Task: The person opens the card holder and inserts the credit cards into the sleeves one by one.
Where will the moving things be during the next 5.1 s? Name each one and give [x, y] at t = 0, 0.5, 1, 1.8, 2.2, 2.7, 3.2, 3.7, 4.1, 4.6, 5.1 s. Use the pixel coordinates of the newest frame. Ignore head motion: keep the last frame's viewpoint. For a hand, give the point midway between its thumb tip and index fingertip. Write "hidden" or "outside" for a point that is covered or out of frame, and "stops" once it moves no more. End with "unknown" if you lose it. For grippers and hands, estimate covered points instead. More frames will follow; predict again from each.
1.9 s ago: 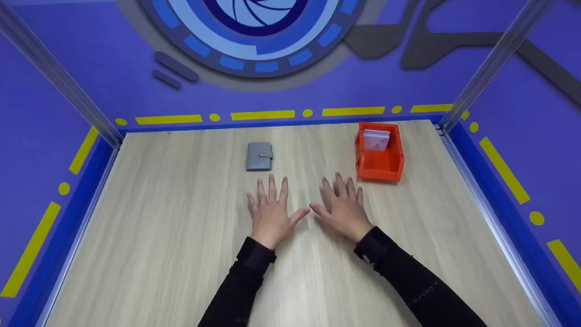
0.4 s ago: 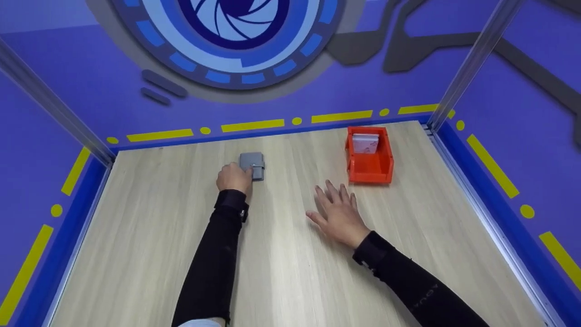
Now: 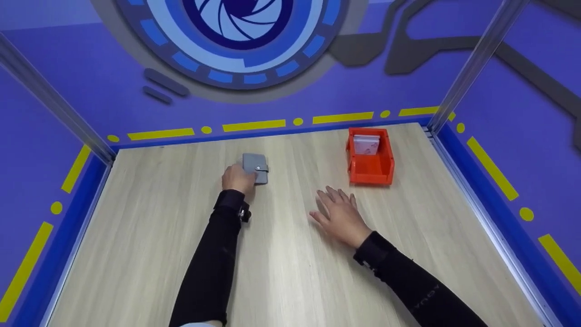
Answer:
gray card holder: [255, 169] [269, 178] [293, 185] [305, 194] [303, 196] [300, 193] [295, 187] [299, 191] [300, 193] [302, 196] [306, 195]
left hand: [255, 177] [268, 182] [288, 192] [304, 206] [304, 212] [302, 208] [294, 200] stops
right hand: [317, 206] [323, 203] [316, 200] [310, 208] [310, 212] [311, 206] [318, 195] [317, 191] [315, 196] [313, 199] [320, 200]

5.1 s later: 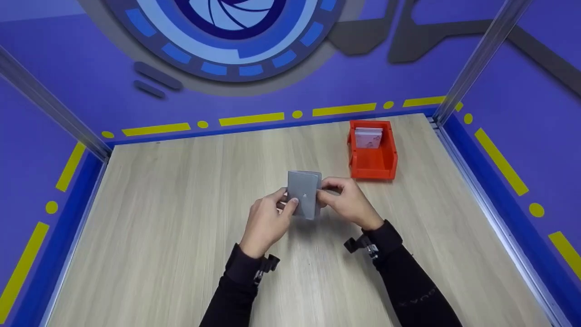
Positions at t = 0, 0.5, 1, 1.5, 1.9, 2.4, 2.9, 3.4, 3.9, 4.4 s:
gray card holder: [304, 194] [308, 193] [303, 192] [302, 205] [305, 216] stops
left hand: [297, 198] [308, 208] [288, 200] [283, 210] [286, 221] stops
right hand: [320, 197] [321, 198] [327, 193] [331, 205] [335, 215] [329, 201] [323, 203] [325, 205] [328, 204] [311, 200]

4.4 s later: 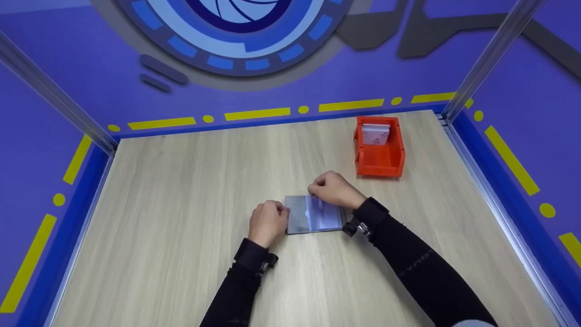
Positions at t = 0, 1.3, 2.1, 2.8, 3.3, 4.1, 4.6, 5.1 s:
pink and white credit card: hidden hidden hidden hidden hidden [372, 135] [374, 120] [342, 167]
right hand: [317, 197] [316, 194] [378, 143] [381, 133] [381, 132] [385, 131] [381, 132] [350, 173]

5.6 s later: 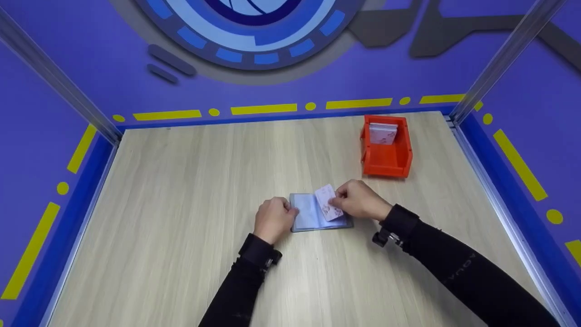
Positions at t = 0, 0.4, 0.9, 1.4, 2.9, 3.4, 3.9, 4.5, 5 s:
pink and white credit card: [329, 203] [325, 209] [323, 209] [324, 207] [318, 208] [316, 209] [313, 209] [309, 210] [307, 211]
right hand: [339, 208] [336, 213] [333, 213] [334, 213] [327, 213] [330, 213] [327, 214] [328, 213] [323, 215]

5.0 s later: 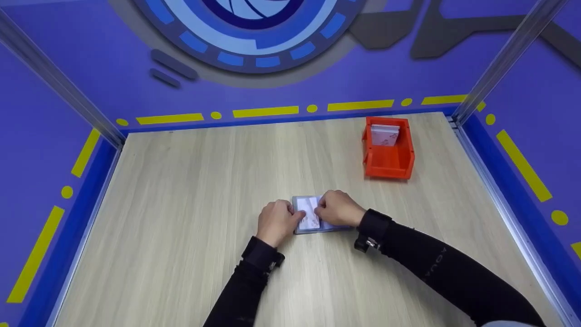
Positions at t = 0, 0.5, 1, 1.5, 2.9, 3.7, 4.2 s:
right hand: [325, 217] [325, 217] [338, 201] [340, 204] [343, 206] [324, 201] [311, 206]

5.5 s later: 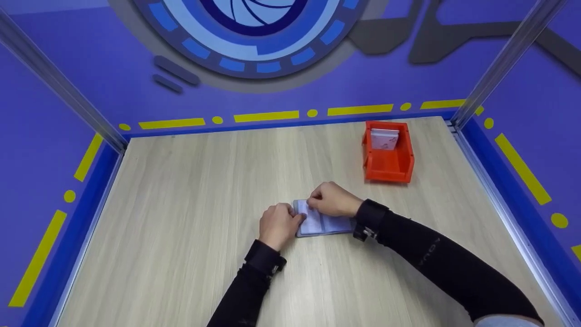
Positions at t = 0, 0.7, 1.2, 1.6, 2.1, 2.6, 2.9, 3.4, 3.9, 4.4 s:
right hand: [315, 209] [357, 161] [388, 145] [390, 143] [389, 142] [391, 136] [390, 136] [391, 138] [391, 145] [386, 141]

